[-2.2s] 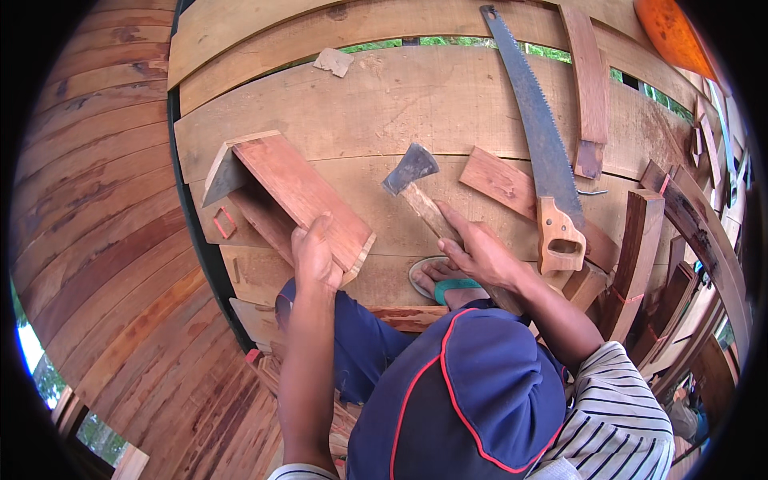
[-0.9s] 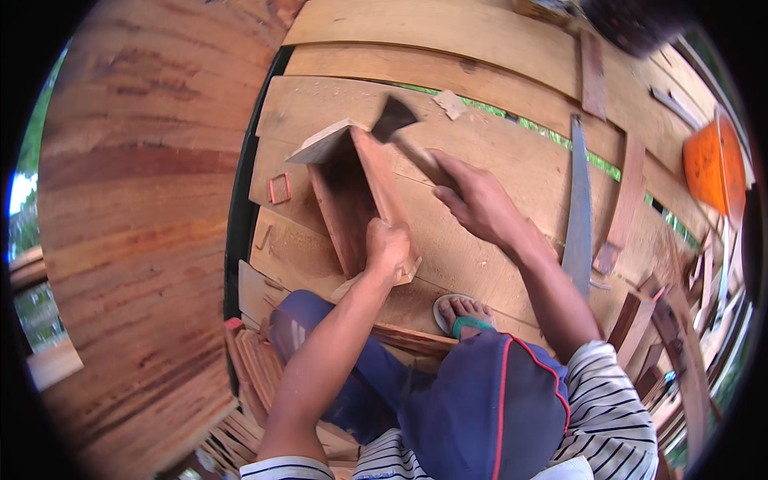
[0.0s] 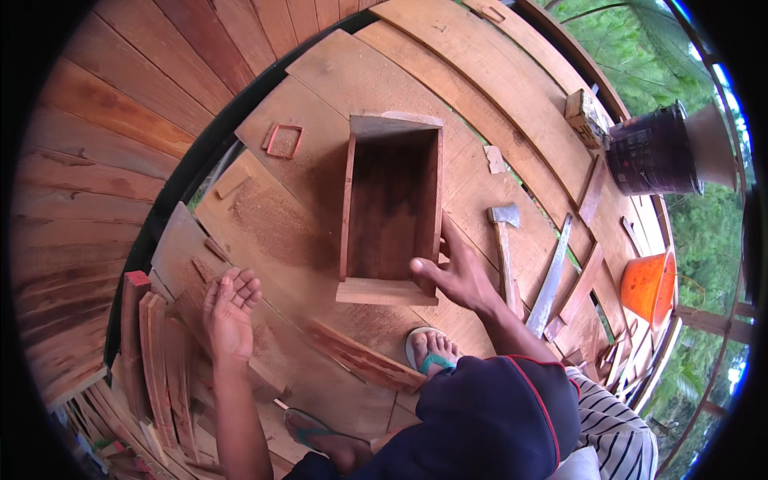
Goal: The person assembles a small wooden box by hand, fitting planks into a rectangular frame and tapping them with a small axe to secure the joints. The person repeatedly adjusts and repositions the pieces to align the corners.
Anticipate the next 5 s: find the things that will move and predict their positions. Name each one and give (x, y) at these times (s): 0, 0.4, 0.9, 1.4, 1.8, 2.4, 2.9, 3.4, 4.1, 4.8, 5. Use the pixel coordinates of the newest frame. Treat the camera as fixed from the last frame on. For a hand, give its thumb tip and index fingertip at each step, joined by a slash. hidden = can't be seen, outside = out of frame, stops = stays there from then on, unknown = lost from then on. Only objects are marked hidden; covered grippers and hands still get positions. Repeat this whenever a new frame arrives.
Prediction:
open wooden box: (390, 210) (379, 180) (384, 193) stops
light reddish plank with dark grain streak: (362, 356) (362, 356) (362, 356) (362, 356) (362, 356) (362, 356) (344, 353) (352, 356) (347, 361) (416, 226) (408, 227)
left hand: (222, 277)/(233, 268) (184, 327)/(197, 308) (170, 378)/(180, 350) (300, 377)/(308, 334) (292, 339)/(298, 321) (311, 348)/(309, 330) (240, 169)/(245, 154) (331, 180)/(313, 164) (218, 170)/(220, 132) (107, 324)/(99, 306) (104, 326)/(94, 303)
right hand: (418, 262)/(442, 212) (429, 169)/(420, 130) (397, 344)/(392, 303) (391, 336)/(389, 302) (377, 337)/(372, 309) (379, 310)/(375, 286) (366, 364)/(366, 344) (359, 366)/(360, 350) (365, 378)/(361, 343) (448, 206)/(439, 192) (438, 209)/(428, 195)

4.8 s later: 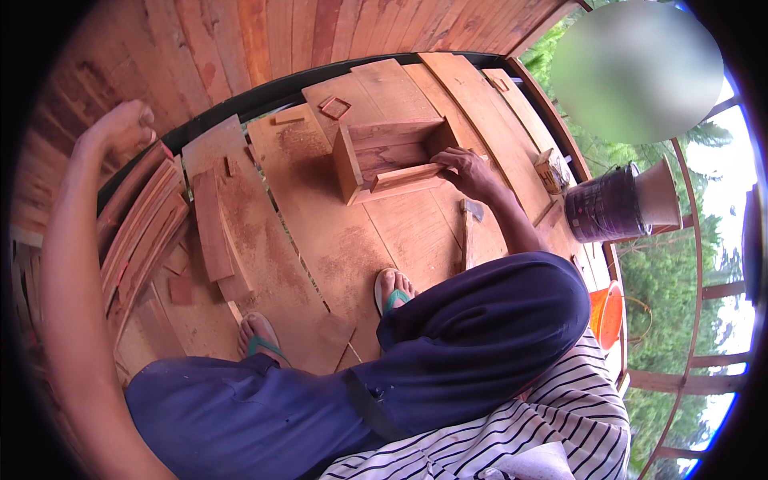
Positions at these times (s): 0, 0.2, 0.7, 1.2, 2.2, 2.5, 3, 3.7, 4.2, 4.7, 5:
open wooden box: (394, 157) (394, 157) (394, 157) (394, 157) (377, 144) (381, 149) (396, 146) stops
small axe with wooden handle: (469, 234) (469, 234) (469, 234) (469, 234) (469, 234) (469, 234) (469, 234) (472, 245) (515, 170) (528, 160) (523, 152)
light reddish plank with dark grain streak: (414, 176) (406, 182) (399, 179) (390, 180) (389, 173) (396, 177) (395, 172) (392, 176) (389, 176) (379, 175) (380, 177)
left hand: (146, 138)/(145, 126) (149, 132)/(149, 115) (156, 145)/(157, 130) (237, 167)/(251, 140) (336, 180)/(330, 169) (337, 181)/(336, 171) (429, 199)/(415, 172) (429, 183)/(422, 176) (428, 186)/(422, 181) stops
right hand: (437, 174)/(434, 162) (428, 179)/(425, 168) (420, 179)/(416, 170) (402, 181)/(394, 175) (420, 170)/(411, 154) (435, 186)/(432, 170) (436, 184)/(435, 173) (456, 275)/(473, 259) (499, 213)/(503, 188) (503, 173)/(477, 157) (496, 192)/(504, 169)

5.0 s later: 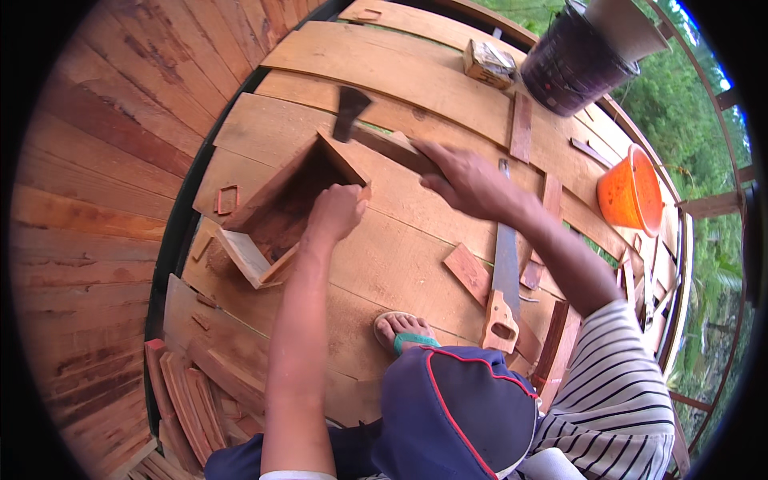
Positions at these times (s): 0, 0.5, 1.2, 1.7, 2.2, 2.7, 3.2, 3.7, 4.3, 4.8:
small axe with wooden handle: (398, 149) (432, 280) (402, 286) stops
light reddish plank with dark grain streak: (305, 244) (343, 296) (269, 357) (239, 402) (206, 386) (189, 351) (197, 346) (199, 333) (169, 420) (234, 402)
left hand: (366, 203)/(355, 200) (420, 251)/(414, 244) (285, 320)/(287, 315) (189, 423)/(189, 412) (208, 438)/(194, 421) (183, 402)/(176, 395) (184, 403)/(180, 393) (177, 393)/(173, 381) (208, 375)/(216, 363) (208, 376)/(215, 373)
right hand: (424, 179)/(415, 140) (424, 303)/(438, 279) (469, 295)/(467, 272) (475, 281)/(472, 261) (474, 283)/(471, 263) (477, 285)/(474, 265) (479, 289)/(475, 271) (483, 300)/(479, 281) (529, 280)/(529, 270) (487, 296)/(487, 282)

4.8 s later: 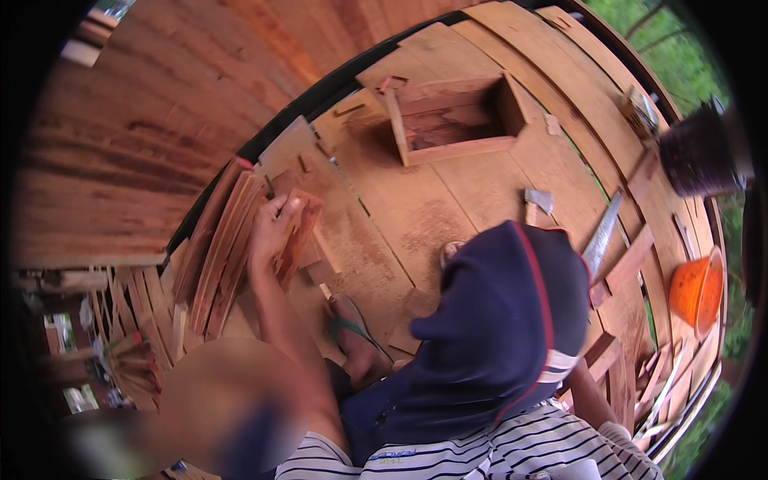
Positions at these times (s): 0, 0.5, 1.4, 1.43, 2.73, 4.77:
light reddish plank with dark grain streak: (296, 238) (283, 259) (286, 291) (286, 289) (318, 253) hidden
dark brown short plank: (307, 246) (307, 246) (307, 223) (309, 220) (342, 230) (471, 144)
left hand: (294, 198)/(298, 204) (245, 287)/(251, 277) (235, 271)/(240, 262) (237, 267)/(242, 259) (278, 208)/(284, 201) (407, 154)/(399, 146)
right hand: (559, 289)/(565, 278) (556, 239)/(562, 226) (322, 238)/(305, 244) (322, 234)/(305, 237) (322, 208)/(327, 189) (445, 142)/(435, 135)

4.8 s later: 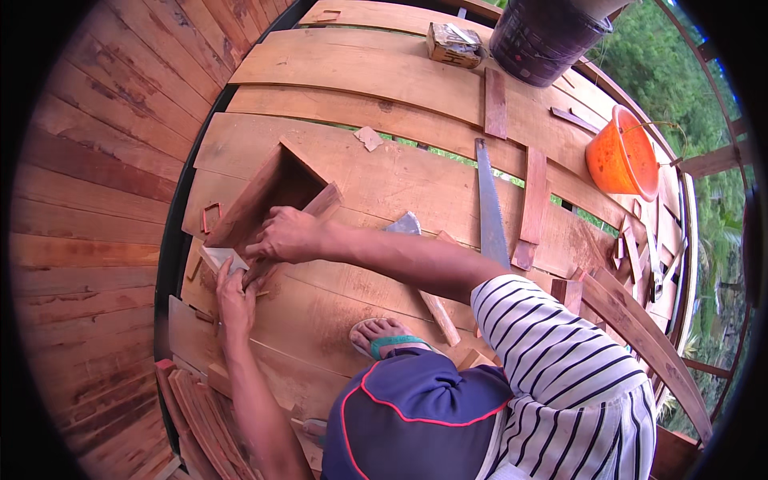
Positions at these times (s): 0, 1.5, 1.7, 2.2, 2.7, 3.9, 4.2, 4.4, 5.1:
open wooden box: (271, 216) (260, 217) (261, 218) (264, 211) (263, 209) (260, 214) (261, 212) stops
dark brown short plank: (295, 234) (292, 234) (284, 242) (288, 239) (285, 238) (253, 233) (259, 230) stops
left hand: (256, 280)/(245, 277) (306, 250)/(282, 233) (330, 225)/(309, 212) (318, 222)/(311, 215) (311, 227)/(308, 215) (304, 207)/(301, 196) (309, 202)/(307, 192) (311, 204)/(307, 193) (304, 214)/(302, 199)
right hand: (274, 248)/(262, 248) (333, 202)/(328, 191) (331, 213)/(322, 202) (337, 211)/(323, 201) (329, 216)/(315, 205) (344, 203)/(309, 181) (346, 201)/(316, 184) (347, 203)/(316, 185) (332, 208)/(323, 197)

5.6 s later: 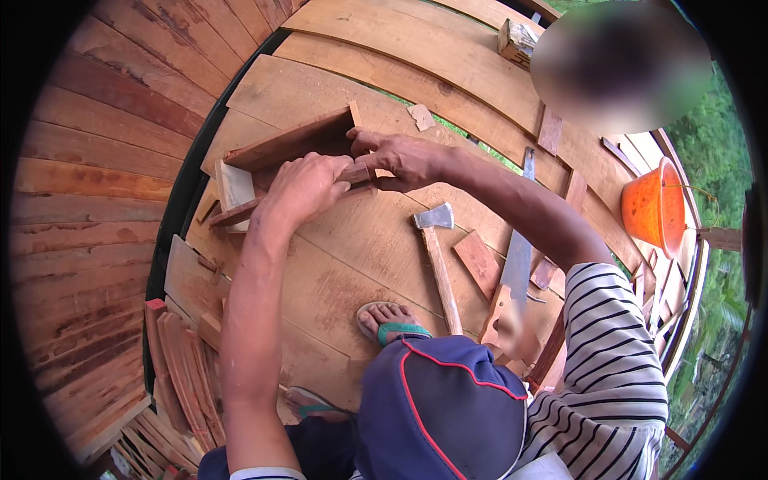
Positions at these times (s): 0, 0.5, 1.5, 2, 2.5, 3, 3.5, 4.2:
small axe with wooden handle: (439, 269) (439, 269) (439, 269) (439, 269) (440, 253) (453, 209) (217, 219) (227, 230)
dark brown short plank: (290, 194) (291, 196) (289, 198) (291, 197) (301, 189) (319, 170) (296, 167) (297, 167)
left hand: (344, 186)/(343, 171) (340, 188)/(341, 175) (341, 189)/(339, 176) (346, 189)/(342, 175) (345, 179)/(319, 161) (356, 179)/(330, 171) (342, 136)/(322, 115) (341, 143)/(331, 134)
right hand: (372, 183)/(368, 175) (367, 187)/(365, 176) (365, 187)/(365, 176) (369, 184)/(367, 168) (431, 272)/(436, 236) (437, 222)/(449, 191) (279, 207)/(225, 179) (294, 222)/(246, 187)

